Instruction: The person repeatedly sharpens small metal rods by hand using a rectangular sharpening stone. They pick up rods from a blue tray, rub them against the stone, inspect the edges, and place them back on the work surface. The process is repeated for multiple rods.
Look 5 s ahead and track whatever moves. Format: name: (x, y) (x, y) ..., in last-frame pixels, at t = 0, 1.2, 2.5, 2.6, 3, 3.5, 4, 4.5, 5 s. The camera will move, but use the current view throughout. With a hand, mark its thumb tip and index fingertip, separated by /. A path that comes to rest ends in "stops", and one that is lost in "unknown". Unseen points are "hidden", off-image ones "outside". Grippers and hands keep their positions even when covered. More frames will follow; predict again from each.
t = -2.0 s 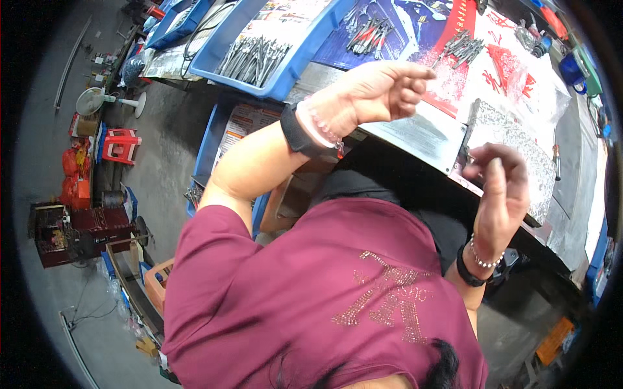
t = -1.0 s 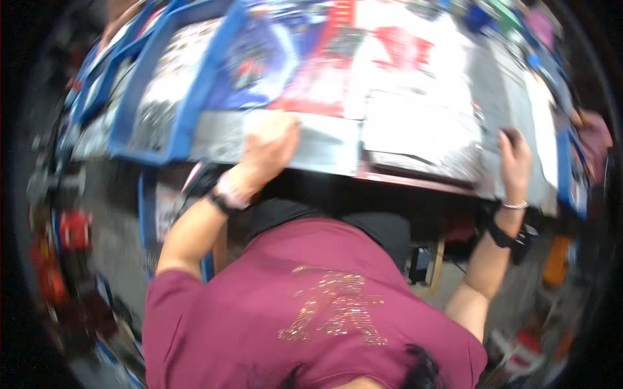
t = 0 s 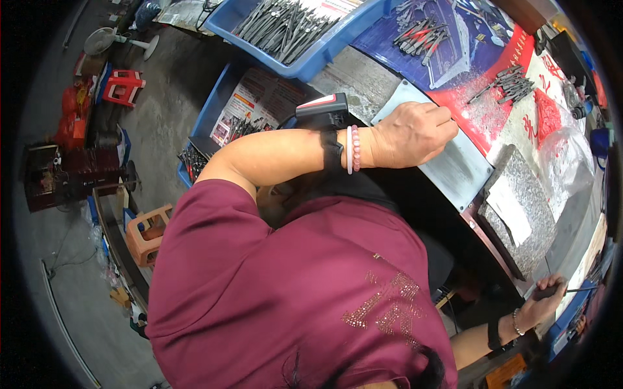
black-handled screwdriver: (563, 291) (554, 276) (546, 280) (542, 278) (543, 270) (535, 232) (590, 165) (564, 151) (585, 193)
dark metal tweezers: hidden (592, 143) (475, 75) (476, 75) (484, 132) (494, 206) (445, 179) (418, 175) (422, 185)
left hand: (440, 139)/(444, 135) (550, 218)/(566, 240) (473, 84)/(474, 63) (476, 84)/(474, 61) (508, 127)/(506, 112) (481, 207)/(492, 190) (442, 139)/(447, 114) (415, 131)/(425, 133) (423, 142)/(432, 147)
right hand: (563, 280)/(557, 278) (537, 264)/(520, 269) (520, 252)/(508, 254) (518, 251)/(506, 252) (513, 244)/(511, 231) (495, 214)/(496, 207) (564, 163)/(565, 160) (545, 152)/(548, 151) (558, 174)/(559, 175)

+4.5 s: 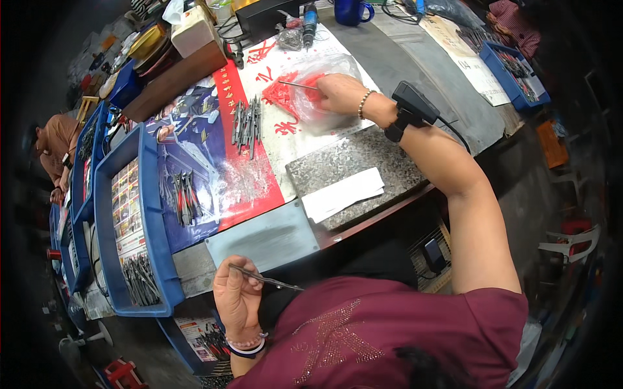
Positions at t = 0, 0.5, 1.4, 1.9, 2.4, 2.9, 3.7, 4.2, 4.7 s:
black-handled screwdriver: (317, 89) (352, 81) (542, 238) (423, 179) (337, 192) (320, 228) (358, 215) (370, 221) (368, 230)
dark metal tweezers: (265, 279) (277, 276) (322, 278) (354, 273) (310, 268) (310, 268) (318, 258) (316, 252) (324, 256)
red plastic insert: hidden hidden hidden (400, 154) (316, 226) (308, 252) (324, 246) (325, 231) (325, 235)
left hand: (230, 270)/(239, 258) (244, 263)/(253, 254) (306, 268)/(315, 258) (352, 263)/(359, 252) (289, 253)/(294, 238) (286, 254)/(289, 238) (301, 244)/(305, 238) (303, 233)/(311, 226) (298, 230)/(310, 226)
right hand: (326, 102)/(327, 97) (341, 102)/(344, 98) (565, 232)/(564, 256) (415, 165)/(403, 143) (328, 230)/(314, 224) (325, 255)/(312, 248) (333, 252)/(329, 239) (337, 237)/(330, 228) (336, 240)/(327, 230)

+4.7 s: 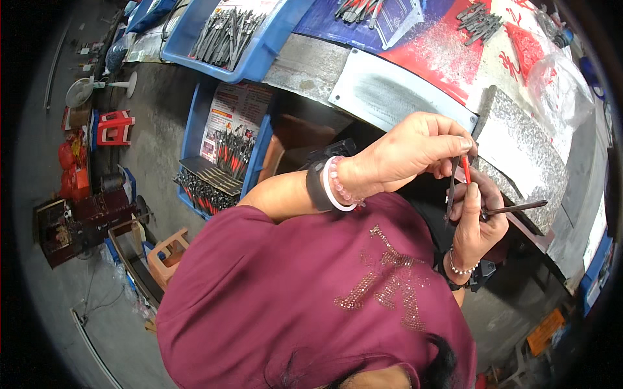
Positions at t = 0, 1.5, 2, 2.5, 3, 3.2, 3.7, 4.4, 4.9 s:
black-handled screwdriver: (498, 211) (484, 210) (498, 206) (521, 208) (532, 225) (524, 223) (489, 224) (481, 232) (470, 229)
dark metal tweezers: (453, 185) (443, 188) (437, 193) (446, 226) (459, 199) (461, 196) (450, 195) (460, 188) (455, 190)
red plastic insert: (466, 170) (450, 173) (455, 181) (504, 196) (520, 198) (500, 191) (456, 185) (466, 181) (460, 184)
left hand: (467, 142)/(472, 150) (444, 144)/(457, 153) (447, 157)/(453, 165) (471, 186)/(471, 195) (488, 183)/(483, 183) (487, 155)/(491, 164) (460, 147)/(471, 157) (467, 154)/(475, 160) (470, 163)/(475, 167)
right hand: (469, 185)/(470, 169) (453, 191)/(456, 179) (449, 193)/(461, 173) (495, 194)/(501, 185) (512, 208)/(518, 187) (495, 206)/(502, 184) (456, 204)/(463, 185) (464, 196)/(474, 180) (454, 194)/(462, 176)

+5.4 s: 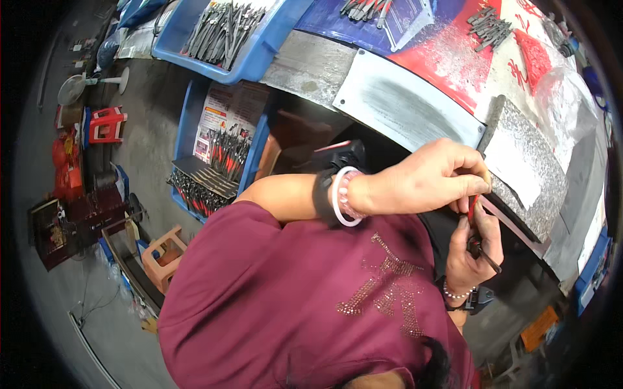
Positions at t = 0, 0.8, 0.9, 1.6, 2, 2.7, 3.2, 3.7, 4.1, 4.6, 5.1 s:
black-handled screwdriver: (484, 256) (543, 289) (543, 289) (543, 211) (555, 254) (552, 209) (557, 215) (554, 218) (554, 213) (540, 195) (530, 245)
dark metal tweezers: (470, 214) (526, 181) (525, 182) (504, 174) (507, 176) (497, 170) (505, 175) (505, 177) (503, 174) (506, 172) (508, 170)
red plastic insert: (472, 207) (524, 177) (523, 178) (500, 171) (503, 173) (495, 167) (501, 172) (501, 174) (499, 170) (500, 168) (501, 165)
left hand: (485, 186)/(485, 193) (510, 162)/(513, 155) (508, 164)/(512, 158) (487, 166)/(495, 161) (476, 156)/(484, 152) (477, 158)/(485, 154) (478, 157)/(484, 150) (476, 156)/(481, 152) (478, 158)/(482, 154) (479, 158)/(485, 154) (476, 151)/(480, 145)
right hand: (465, 216)/(476, 204) (557, 301)/(544, 249) (556, 301)/(542, 250) (531, 180)/(524, 177) (533, 185)/(531, 178) (560, 199)/(532, 178) (567, 203)/(536, 180) (560, 205)/(536, 189) (556, 200)/(534, 180) (540, 174)/(517, 163) (528, 230)/(521, 218)

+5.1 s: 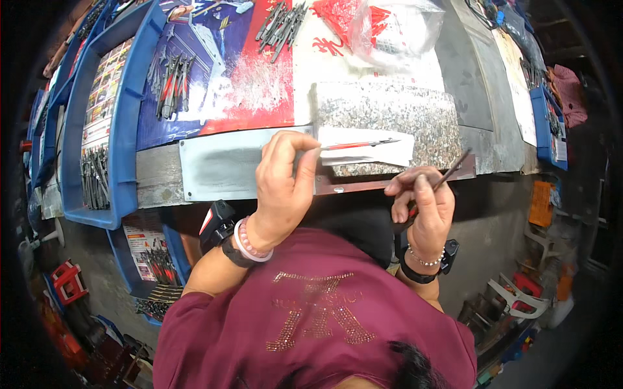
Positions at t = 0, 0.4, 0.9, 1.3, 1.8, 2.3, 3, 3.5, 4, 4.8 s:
black-handled screwdriver: (433, 189) (421, 176) (386, 207) (401, 184) (389, 190) (352, 175) (340, 189) (360, 157) (305, 80) (316, 114)
dark metal tweezers: (358, 145) (370, 172) (355, 183) (362, 194) (350, 204) (305, 178) hidden hidden hidden hidden
red plastic insert: (348, 146) (358, 174) hidden hidden hidden hidden hidden hidden hidden hidden
left hand: (314, 154)/(313, 147) (319, 181)/(320, 179) (337, 204)/(345, 174) (346, 210)/(354, 178) (343, 220)/(351, 187) (301, 196)/(307, 154) (196, 72)/(196, 65) (368, 174)/(355, 163) (293, 23)/(355, 53) (279, 74)/(313, 76)
right hand: (422, 177)/(405, 173) (383, 173)/(378, 153) (341, 185)/(352, 188) (372, 180)/(363, 190) (369, 183)/(353, 188) (325, 169)/(312, 170) (311, 199)/(305, 194) (320, 190)/(327, 146) (262, 267)/(241, 207) (256, 253)/(248, 211)

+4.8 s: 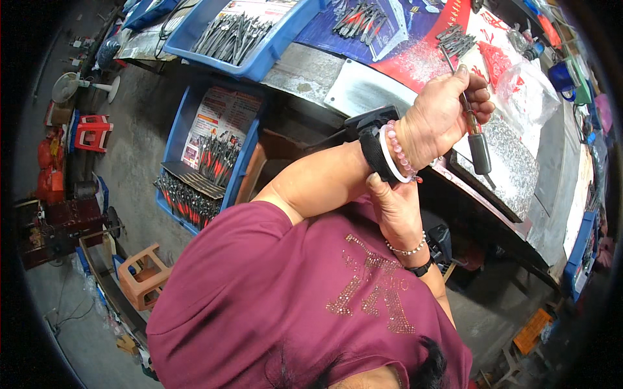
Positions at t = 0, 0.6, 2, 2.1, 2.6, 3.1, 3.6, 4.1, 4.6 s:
left hand: (460, 69)/(481, 86) (502, 92)/(493, 117) (411, 199)/(404, 202) (414, 191)/(407, 196) (419, 192)/(414, 199) (425, 205)/(420, 210) (416, 222)/(410, 222) (409, 221)/(404, 221) (402, 215)/(396, 214)
right hand: (367, 179)/(369, 147) (377, 216)/(377, 199) (370, 211)/(375, 196) (368, 207)/(366, 190) (371, 199)/(368, 188) (388, 164)/(395, 160) (380, 167)/(379, 163) (361, 178)/(364, 167) (361, 192)/(360, 183)

